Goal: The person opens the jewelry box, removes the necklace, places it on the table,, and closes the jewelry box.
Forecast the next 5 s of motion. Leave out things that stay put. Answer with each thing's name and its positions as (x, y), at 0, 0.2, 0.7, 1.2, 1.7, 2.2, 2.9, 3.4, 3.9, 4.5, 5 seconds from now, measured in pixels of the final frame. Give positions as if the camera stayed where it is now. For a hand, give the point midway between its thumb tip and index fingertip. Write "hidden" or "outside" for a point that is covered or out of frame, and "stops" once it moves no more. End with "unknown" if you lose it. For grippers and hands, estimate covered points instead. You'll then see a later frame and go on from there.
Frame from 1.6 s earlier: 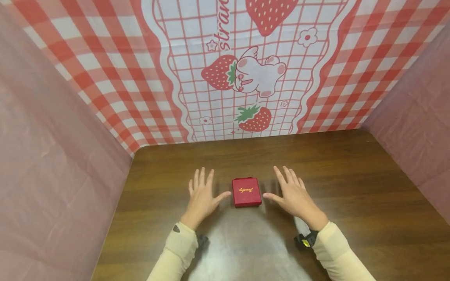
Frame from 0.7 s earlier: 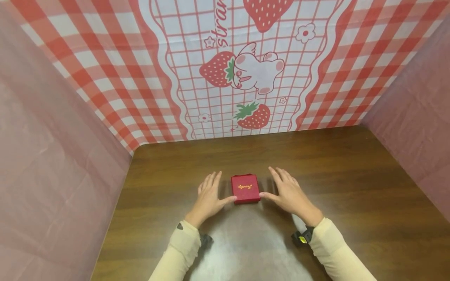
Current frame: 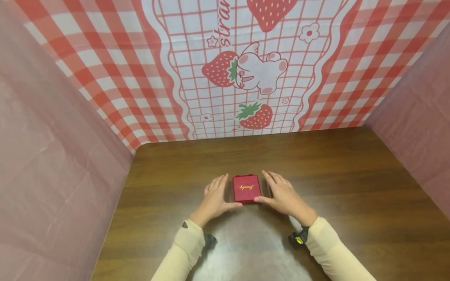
right hand: (263, 184) (260, 185) (255, 188) stops

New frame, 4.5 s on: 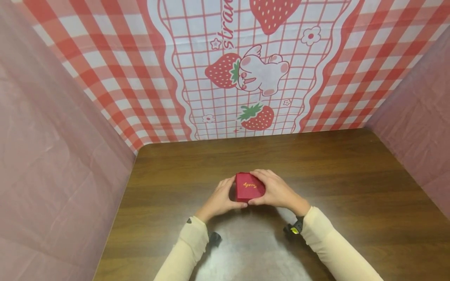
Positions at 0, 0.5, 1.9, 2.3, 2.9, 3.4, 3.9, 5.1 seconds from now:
red jewelry box lid with gold lettering: (250, 186) (250, 186) (250, 185) (252, 183) (259, 177) (263, 178) (265, 179) (281, 182)
right hand: (253, 186) (253, 187) (254, 187) (256, 186) (263, 181) (265, 182) (268, 183) (285, 185)

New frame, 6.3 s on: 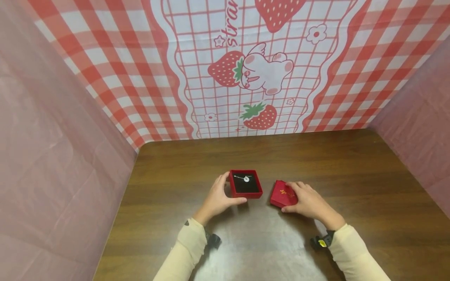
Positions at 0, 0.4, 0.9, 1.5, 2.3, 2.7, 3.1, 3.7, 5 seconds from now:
red jewelry box base with black lining: (245, 183) (246, 185) (246, 186) (246, 187) (246, 187) (247, 188) (246, 188) (248, 187) (253, 192)
silver pendant necklace: (246, 180) (246, 180) (247, 182) (247, 183) (246, 183) (247, 184) (247, 184) (249, 183) (254, 187)
left hand: (244, 185) (244, 186) (244, 187) (245, 188) (244, 188) (244, 188) (244, 188) (246, 188) (251, 192)
right hand: (287, 196) (287, 197) (285, 196) (285, 194) (279, 195) (276, 194) (273, 193) (269, 192) (265, 194)

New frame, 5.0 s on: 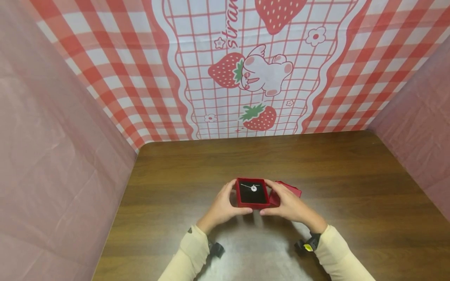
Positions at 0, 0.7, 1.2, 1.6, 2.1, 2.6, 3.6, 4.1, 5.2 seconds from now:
red jewelry box base with black lining: (252, 193) (252, 193) (252, 193) (252, 193) (253, 193) (253, 194) (251, 197) (250, 198) (250, 204)
silver pendant necklace: (254, 188) (254, 189) (254, 188) (254, 189) (254, 188) (254, 190) (252, 192) (252, 194) (252, 200)
left hand: (250, 193) (250, 194) (250, 193) (250, 194) (250, 194) (249, 193) (248, 197) (248, 199) (247, 204)
right hand: (265, 195) (264, 194) (264, 193) (265, 193) (265, 194) (265, 194) (263, 195) (262, 198) (262, 204)

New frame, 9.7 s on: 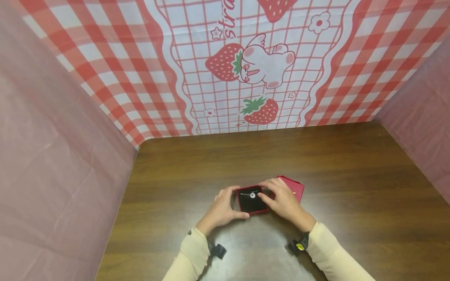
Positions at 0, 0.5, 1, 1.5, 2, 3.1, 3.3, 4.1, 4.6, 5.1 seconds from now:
right hand: (262, 190) (259, 189) (256, 191) (251, 194) (249, 196) (255, 197) (255, 197) (253, 197) (252, 198) (250, 199)

